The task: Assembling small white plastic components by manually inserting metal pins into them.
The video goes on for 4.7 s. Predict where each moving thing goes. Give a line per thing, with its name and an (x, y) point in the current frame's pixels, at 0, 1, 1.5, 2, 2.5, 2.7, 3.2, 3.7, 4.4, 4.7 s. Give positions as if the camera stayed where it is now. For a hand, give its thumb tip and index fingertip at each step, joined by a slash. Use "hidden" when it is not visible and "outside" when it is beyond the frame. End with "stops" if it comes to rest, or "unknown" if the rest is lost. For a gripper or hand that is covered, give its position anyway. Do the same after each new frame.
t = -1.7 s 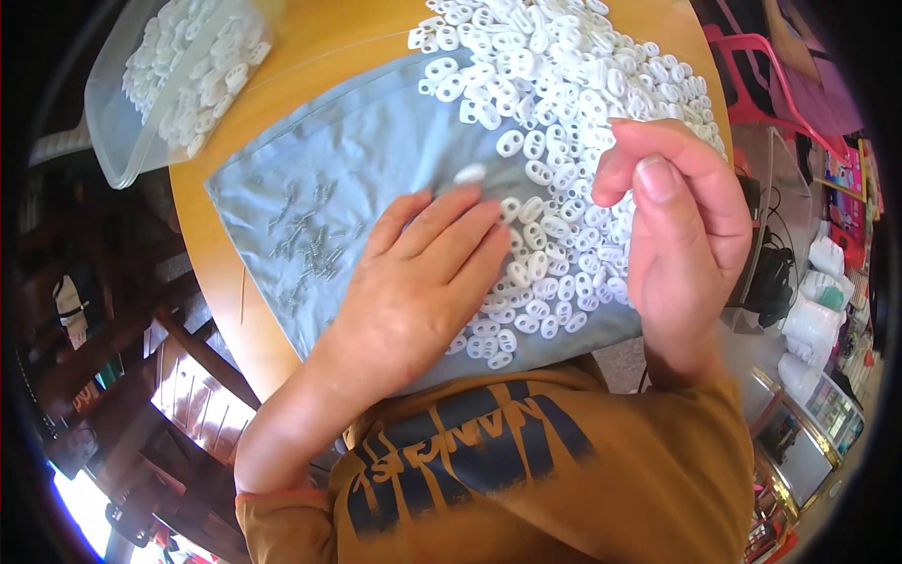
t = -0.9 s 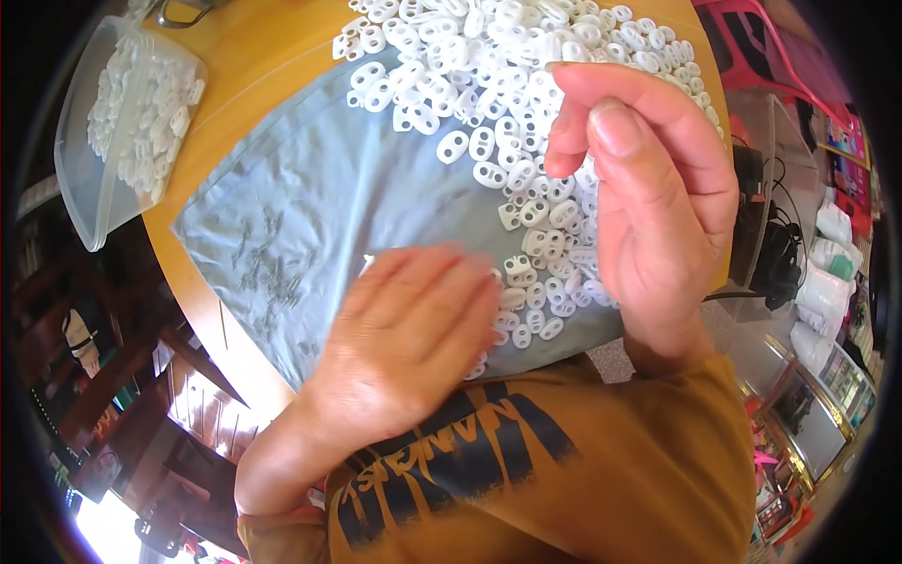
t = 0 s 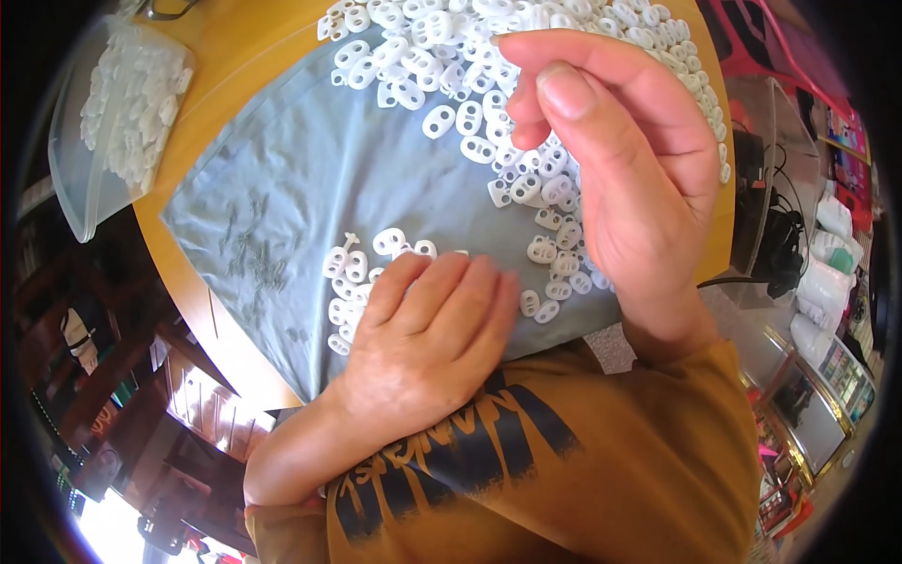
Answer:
small batch of white plastic parts: (364, 285) (401, 322) stops
white oval plastic piece: hidden (402, 239) (385, 232) (435, 252) hidden hidden hidden hidden hidden hidden
white plastic cord-lock plunger: hidden (420, 251) (445, 245) (458, 272) (354, 347) (312, 364) (300, 378) (303, 369) (268, 363) (267, 364)
left hand: (481, 323)/(507, 283) (366, 256)/(402, 246) (377, 253)/(382, 248) (410, 277)/(438, 218) (360, 366)/(350, 336) (316, 375)/(306, 353) (289, 383)/(284, 356) (305, 380)/(292, 355) (265, 369)/(257, 356) (261, 371)/(256, 357)
right hand: (570, 90)/(506, 50) (475, 244)/(444, 218) (463, 259)/(465, 241) (477, 270)/(474, 263) (363, 359)/(366, 348) (325, 375)/(319, 359) (327, 352)/(287, 378) (319, 250)/(302, 238) (305, 237)/(307, 229) (290, 276)/(285, 265)

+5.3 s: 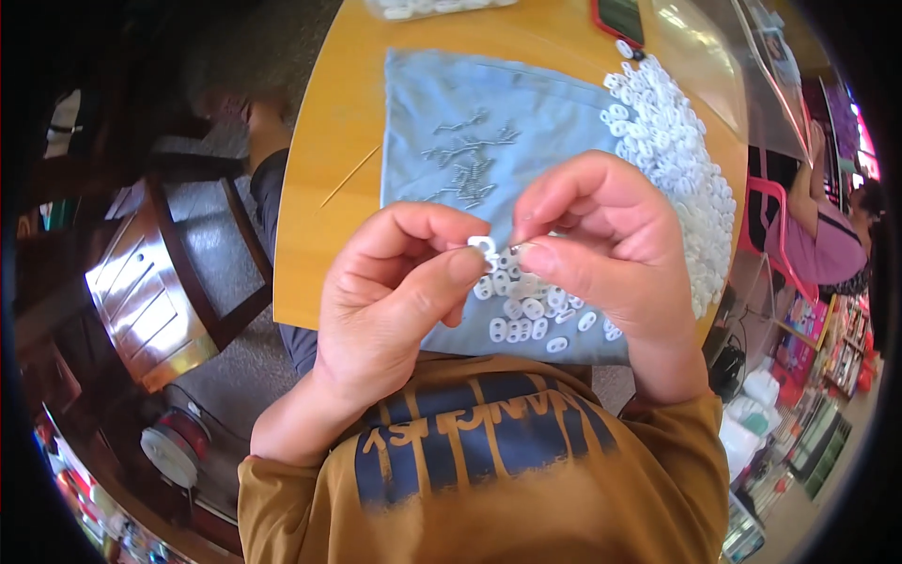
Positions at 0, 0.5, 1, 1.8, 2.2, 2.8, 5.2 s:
white plastic cord-lock plunger: (483, 251) (486, 255) (495, 262) (480, 261) (494, 239) (427, 249) (486, 262)
small metal spring: (513, 250) (502, 258) (511, 264) (501, 264) (503, 248) (443, 248) (500, 261)
left hand: (465, 258)/(464, 230) (475, 273)/(476, 237) (482, 283)/(485, 252) (472, 276)/(468, 251) (488, 259)/(484, 228) (413, 258)/(410, 232) (477, 278)/(477, 250)
right hand: (533, 256)/(532, 212) (521, 265)/(521, 218) (521, 269)/(532, 258) (516, 294)/(515, 245) (515, 260)/(511, 249) (546, 288)/(531, 268) (523, 269)/(521, 249)

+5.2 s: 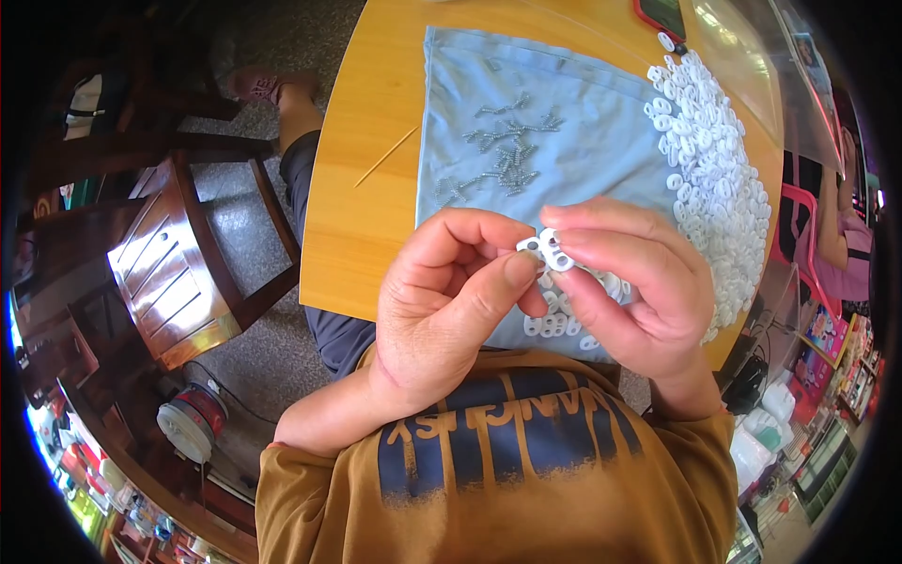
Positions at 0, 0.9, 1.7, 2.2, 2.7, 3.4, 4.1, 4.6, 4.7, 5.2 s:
white plastic cord-lock plunger: (531, 250) (531, 259) (549, 272) (547, 279) (555, 293) (555, 279) hidden hidden hidden hidden
small metal spring: (545, 250) (549, 258) (554, 254) (551, 266) (557, 278) hidden hidden hidden hidden hidden
white oval cord-lock housing: (555, 250) (553, 255) (555, 251) (552, 265) (558, 279) (557, 269) hidden hidden hidden hidden
left hand: (521, 266)/(522, 237) (519, 279)/(524, 251) (538, 304)/(525, 214) (530, 318)/(532, 240) (527, 322)/(531, 249) (530, 300)/(537, 239) outside (564, 222)/(583, 209) (559, 229)/(581, 215) (612, 242)/(630, 229)
right hand: (568, 259)/(571, 238) (567, 269)/(566, 244) (562, 300)/(560, 235) (568, 299)/(555, 241) (559, 311)/(557, 253) (560, 300)/(567, 240) (727, 254)/(725, 220) (722, 245)/(713, 213) (723, 247)/(714, 215) (762, 233)/(750, 202)

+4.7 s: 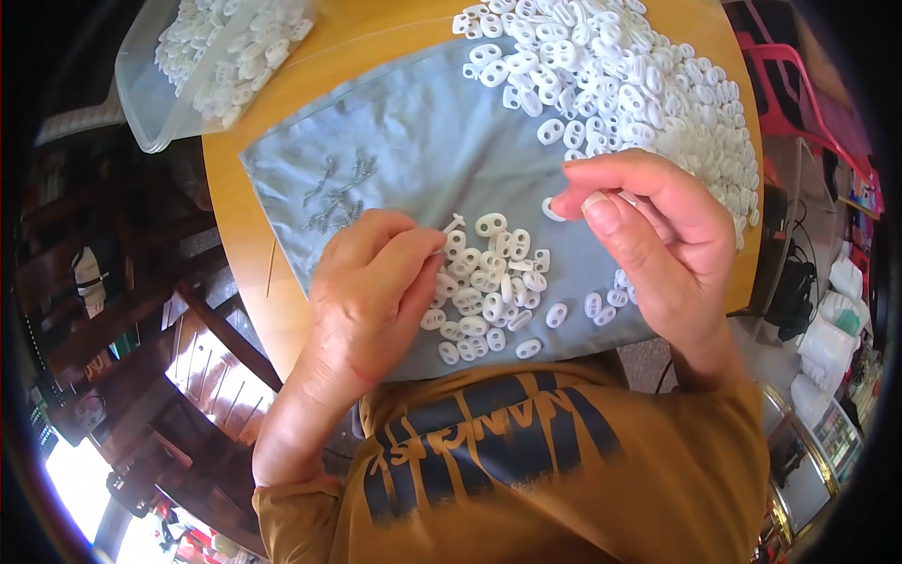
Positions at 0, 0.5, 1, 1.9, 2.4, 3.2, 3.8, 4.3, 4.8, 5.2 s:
white plastic cord-lock plunger: hidden hidden hidden hidden hidden (388, 324) (403, 322) (340, 315) (341, 323) (349, 326)
small metal spring: hidden hidden hidden hidden hidden (366, 180) (378, 178) (355, 312) (357, 321) (358, 329)
left hand: (429, 261)/(438, 240) (489, 248)/(502, 225) (529, 233)/(537, 223) (434, 257)/(441, 226) (488, 297)/(500, 264) (383, 330)/(374, 314) (402, 343)/(391, 327) (335, 332)/(327, 301) (339, 338)/(327, 310) (350, 337)/(332, 317)
right hand: (603, 209)/(574, 170) (650, 162)/(611, 124) (648, 182)/(631, 147) (608, 202)/(614, 198) (576, 261)/(574, 253) (392, 180)/(391, 169) (392, 177)/(403, 169) (374, 310)/(357, 287) unknown

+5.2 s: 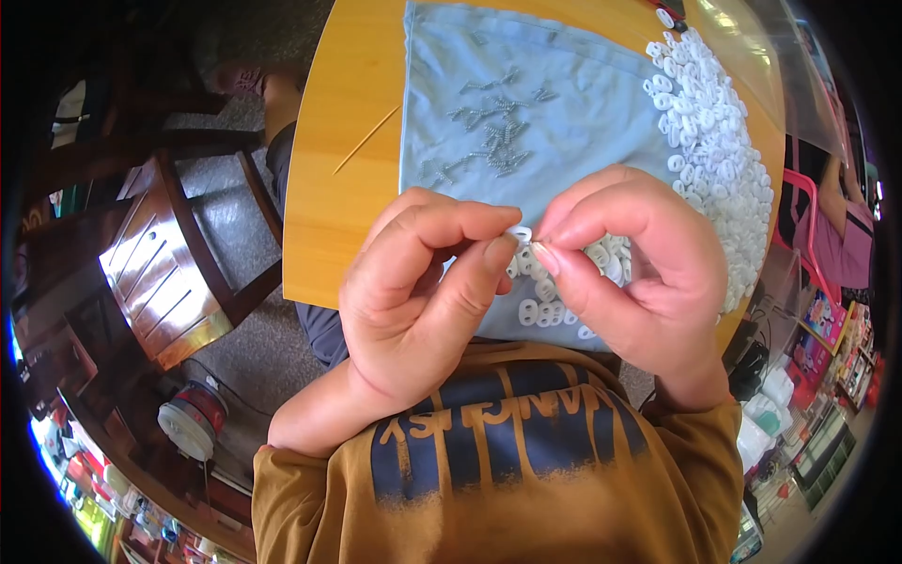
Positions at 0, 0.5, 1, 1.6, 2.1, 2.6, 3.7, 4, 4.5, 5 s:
white plastic cord-lock plunger: (519, 235) (521, 243) (516, 234) (479, 208) (507, 218) (550, 237) (531, 227) (535, 225) (543, 229) (560, 243)
small metal spring: (533, 243) (532, 248) (524, 238) (494, 213) (522, 225) (569, 242) (549, 227) (554, 229) (557, 229) (580, 234)
white oval cord-lock housing: hidden hidden hidden (648, 234) (659, 232) (612, 228) (577, 232) (581, 226) (574, 223) (583, 234)
left hand: (502, 250)/(504, 216) (499, 258)/(501, 232) (498, 249)/(496, 222) (468, 208)/(468, 189) (495, 218)/(496, 183) (523, 232)/(536, 200) (502, 222)/(522, 187) (512, 231)/(525, 194) (525, 246)/(537, 202) (538, 272)/(551, 202)
right hand: (559, 254)/(565, 239) (552, 262)/(562, 244) (539, 251)/(545, 227) (657, 234)/(663, 224) (657, 245)/(666, 230) (649, 209)/(608, 194) (585, 246)/(561, 200) (599, 227)/(564, 187) (576, 234)/(582, 197) (583, 245)/(588, 204)

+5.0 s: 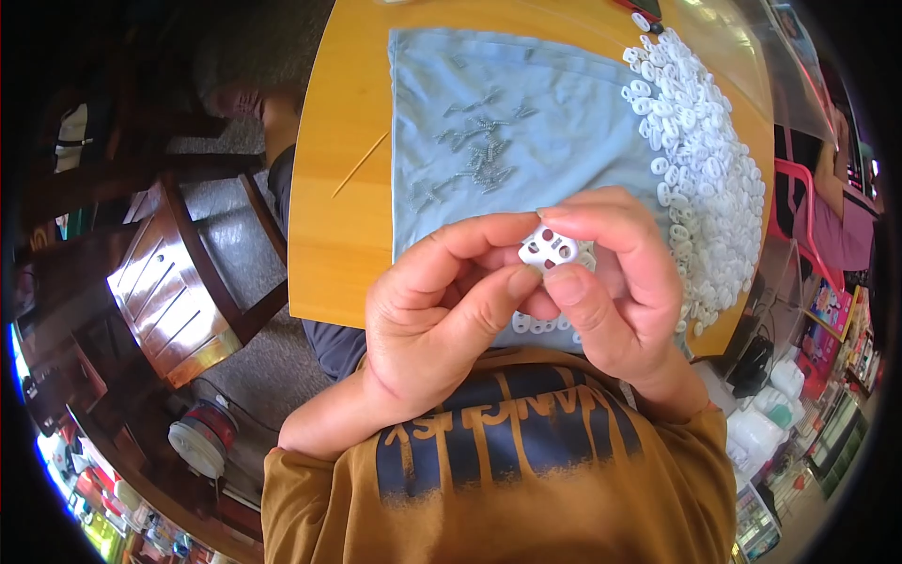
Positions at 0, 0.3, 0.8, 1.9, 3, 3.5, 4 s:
white plastic cord-lock plunger: (537, 254) (539, 260) (546, 273) (545, 294) hidden hidden hidden
white oval cord-lock housing: (558, 244) (556, 249) (557, 254) (551, 288) hidden hidden hidden
left hand: (519, 282)/(527, 216) (523, 289)/(530, 213) (521, 295)/(534, 217) (528, 317)/(523, 279) (561, 199)/(596, 179) (583, 227)/(609, 207) (581, 238)/(604, 228)
right hand: (559, 255)/(559, 216) (567, 274)/(559, 218) (556, 295)/(555, 222) (550, 309)/(544, 257) (692, 228)/(693, 190) (723, 226)/(719, 191) (710, 231)/(703, 195)

